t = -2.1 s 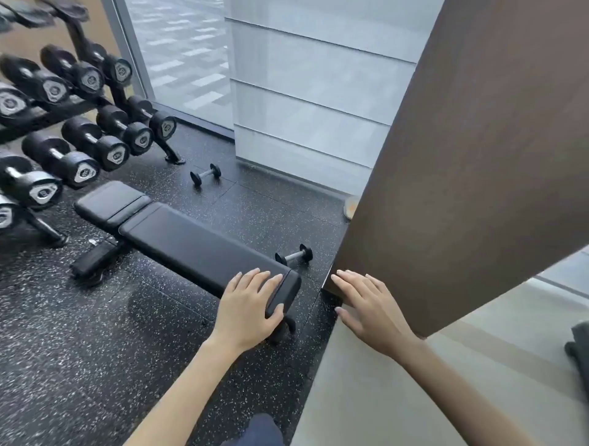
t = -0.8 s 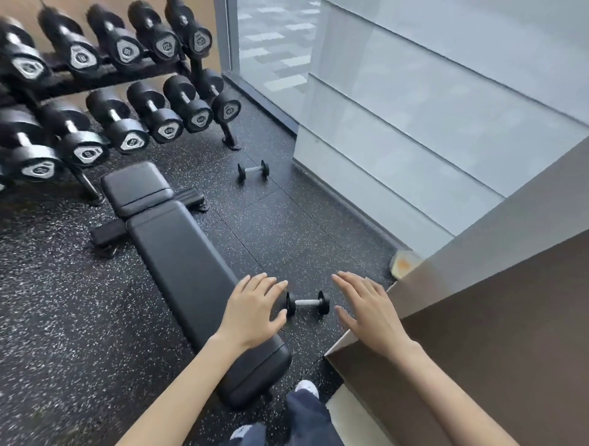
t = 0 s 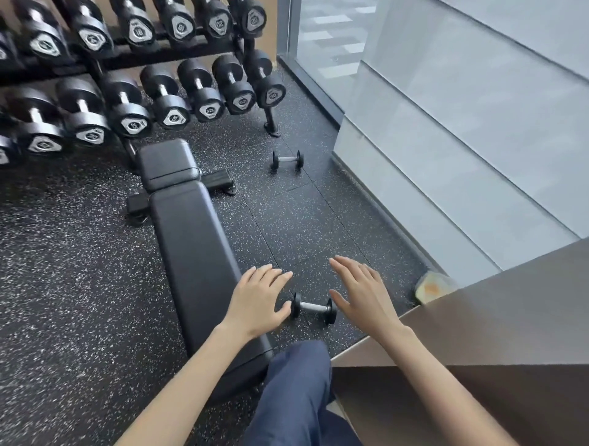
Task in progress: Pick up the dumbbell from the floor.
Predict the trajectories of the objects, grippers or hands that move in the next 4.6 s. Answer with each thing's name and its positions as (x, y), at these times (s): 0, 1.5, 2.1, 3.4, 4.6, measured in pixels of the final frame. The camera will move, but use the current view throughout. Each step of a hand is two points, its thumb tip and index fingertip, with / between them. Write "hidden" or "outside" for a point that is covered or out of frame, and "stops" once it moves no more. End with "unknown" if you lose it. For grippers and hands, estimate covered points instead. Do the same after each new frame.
small black dumbbell with silver handle: (314, 308) (314, 308) (314, 308) (314, 308) (310, 290)
left hand: (288, 303)/(287, 280) (329, 202)/(336, 197) (323, 166)/(340, 170) (311, 273)/(321, 276) (305, 267)/(309, 276)
right hand: (331, 292)/(331, 261) (382, 234)/(394, 214) (345, 195)/(365, 186) (328, 292)/(341, 292) (320, 301)/(324, 304)

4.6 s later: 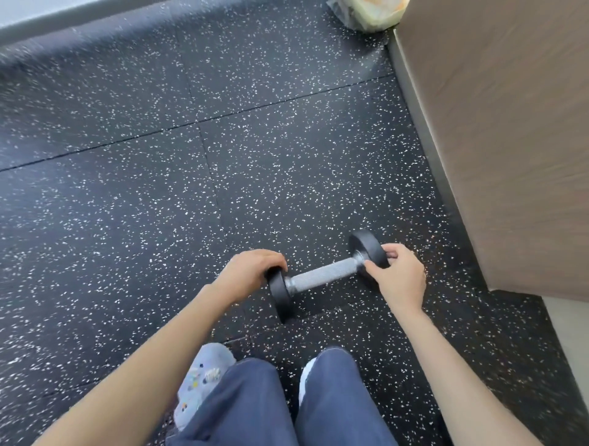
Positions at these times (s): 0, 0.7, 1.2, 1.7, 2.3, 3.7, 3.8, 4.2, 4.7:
small black dumbbell with silver handle: (324, 274) (324, 275) (318, 256) (317, 259) (319, 275) (318, 288) (319, 287) (319, 288) (316, 279)
left hand: (258, 273)/(286, 269) (299, 303)/(281, 258) (289, 270)/(281, 246) (288, 279)/(278, 244) (286, 274)/(285, 246) (283, 299)/(279, 257) (283, 295)/(269, 253) (283, 293)/(271, 267) (298, 294)/(281, 255)
right hand: (367, 261)/(378, 250) (356, 279)/(362, 234) (353, 249)/(350, 225) (354, 252)/(351, 221) (353, 279)/(353, 252) (356, 301)/(357, 264) (356, 296)/(368, 256) (356, 291)/(370, 268) (340, 283)/(338, 256)

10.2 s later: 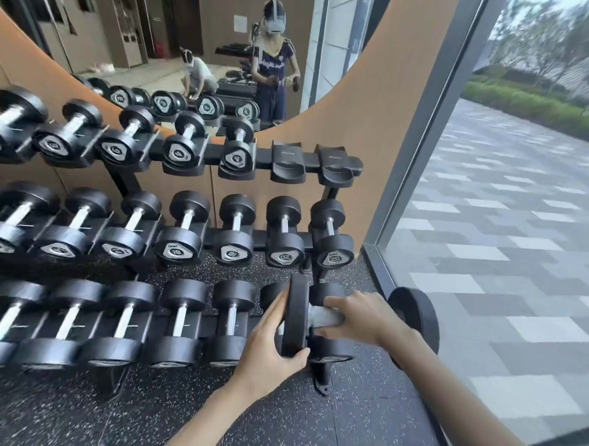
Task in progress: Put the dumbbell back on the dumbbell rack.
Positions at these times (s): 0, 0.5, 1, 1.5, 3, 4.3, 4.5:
small black dumbbell with silver handle: (354, 319) (360, 276) (332, 222) (343, 211) (379, 180) (343, 147) (340, 147)
left hand: (310, 346)/(292, 284) (323, 289)/(309, 243) (300, 225)/(298, 193) (314, 212)/(314, 186) (375, 186)/(354, 173) (355, 157)/(335, 156) (353, 154)/(334, 155)
right hand: (315, 331)/(332, 309) (326, 281)/(332, 265) (307, 225)/(322, 218) (320, 215)/(337, 211) (369, 189)/(369, 184) (344, 160)/(337, 156) (342, 161)/(333, 158)

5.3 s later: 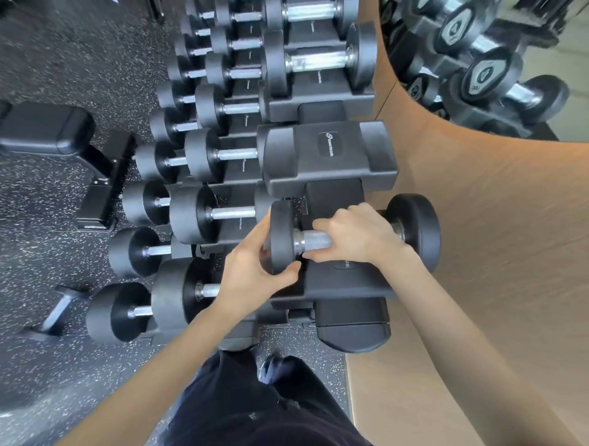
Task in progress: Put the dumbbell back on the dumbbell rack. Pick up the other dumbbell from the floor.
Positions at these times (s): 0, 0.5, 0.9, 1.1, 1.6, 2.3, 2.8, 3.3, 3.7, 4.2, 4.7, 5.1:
left hand: (298, 265)/(286, 209) (259, 273)/(251, 229) (136, 280)/(147, 241) (71, 291)/(92, 252) outside outside outside outside outside outside outside outside
right hand: (302, 252)/(325, 235) (330, 260)/(337, 215) (266, 307)/(284, 243) (167, 307)/(177, 252) (58, 294)/(47, 251) outside outside outside outside outside outside outside

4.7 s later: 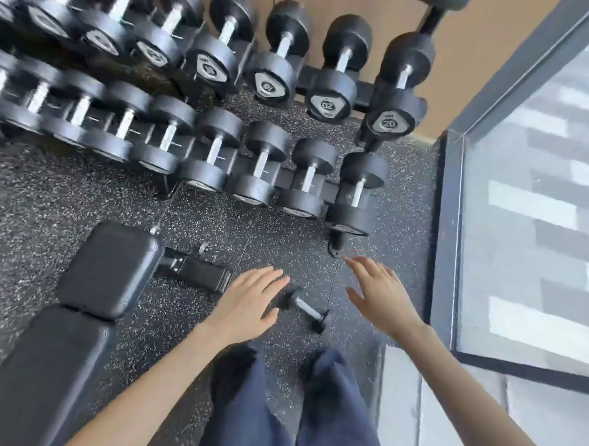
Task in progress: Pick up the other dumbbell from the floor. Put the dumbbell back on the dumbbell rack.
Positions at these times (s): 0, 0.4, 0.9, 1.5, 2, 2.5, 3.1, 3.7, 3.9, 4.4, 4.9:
small black dumbbell with silver handle: (307, 309) (307, 309) (307, 309) (308, 309) (307, 311) (313, 310) (336, 318) (370, 296) (379, 264) (443, 142) (428, 89)
left hand: (276, 311)/(283, 280) (260, 306)/(272, 282) (279, 303)/(287, 290) (284, 306)/(289, 292) (287, 314)/(292, 293) (287, 315)/(295, 291) (288, 295)/(297, 289) (266, 274)/(300, 220) (263, 280)/(315, 192) (404, 112)/(394, 58) (386, 59)/(376, 44)
right hand: (347, 287)/(346, 257) (324, 308)/(331, 288) (305, 309)/(311, 299) (294, 304)/(301, 300) (292, 306)/(299, 300) (293, 304)/(301, 296) (293, 306)/(308, 294) (285, 284)/(332, 245) (304, 249)/(346, 219) (408, 129)/(401, 123) (380, 83)/(393, 78)

